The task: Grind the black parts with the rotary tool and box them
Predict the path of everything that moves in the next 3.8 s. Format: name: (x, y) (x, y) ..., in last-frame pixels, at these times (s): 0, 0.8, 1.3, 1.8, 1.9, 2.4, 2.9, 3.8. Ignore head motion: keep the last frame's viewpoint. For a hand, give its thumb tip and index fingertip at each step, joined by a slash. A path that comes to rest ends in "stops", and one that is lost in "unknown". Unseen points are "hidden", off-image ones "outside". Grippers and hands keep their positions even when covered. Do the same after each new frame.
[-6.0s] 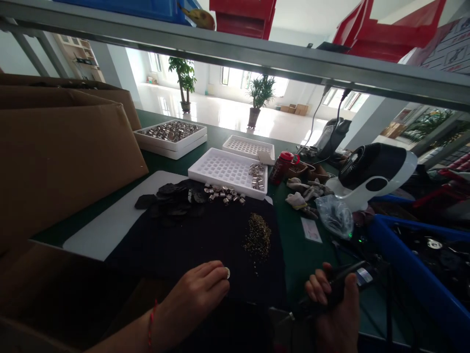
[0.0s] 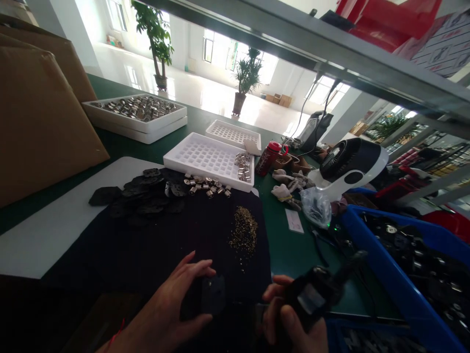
black handheld rotary tool: (308, 296) (332, 287) (338, 289) (297, 265) (295, 263) (292, 270) (310, 277) (338, 287)
right hand: (285, 302)/(276, 280) (316, 260)/(314, 255) (328, 262)/(321, 256) (289, 243)/(280, 241) (286, 241)/(279, 239) (276, 247)/(270, 248) unknown

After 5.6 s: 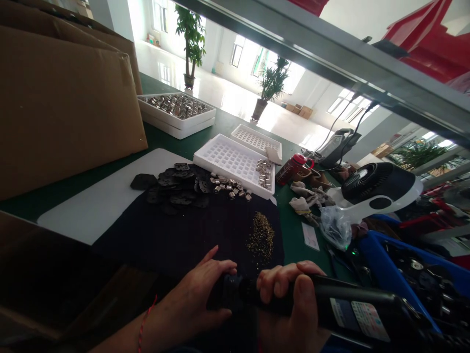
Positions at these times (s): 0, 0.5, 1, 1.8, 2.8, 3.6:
black handheld rotary tool: (325, 304) (306, 292) (329, 298) (357, 306) (316, 271) (312, 269)
right hand: (304, 274)/(301, 268) (279, 264)/(280, 273) unknown

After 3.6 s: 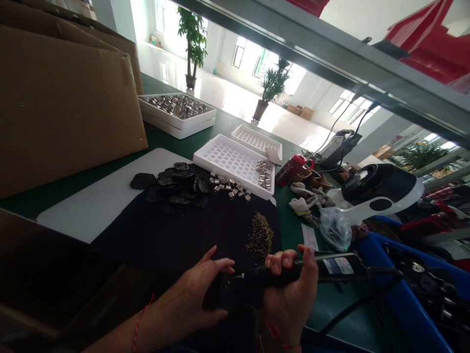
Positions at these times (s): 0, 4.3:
black handheld rotary tool: (311, 270) (353, 296)
right hand: (309, 245)/(300, 250) (348, 289)/(327, 283)

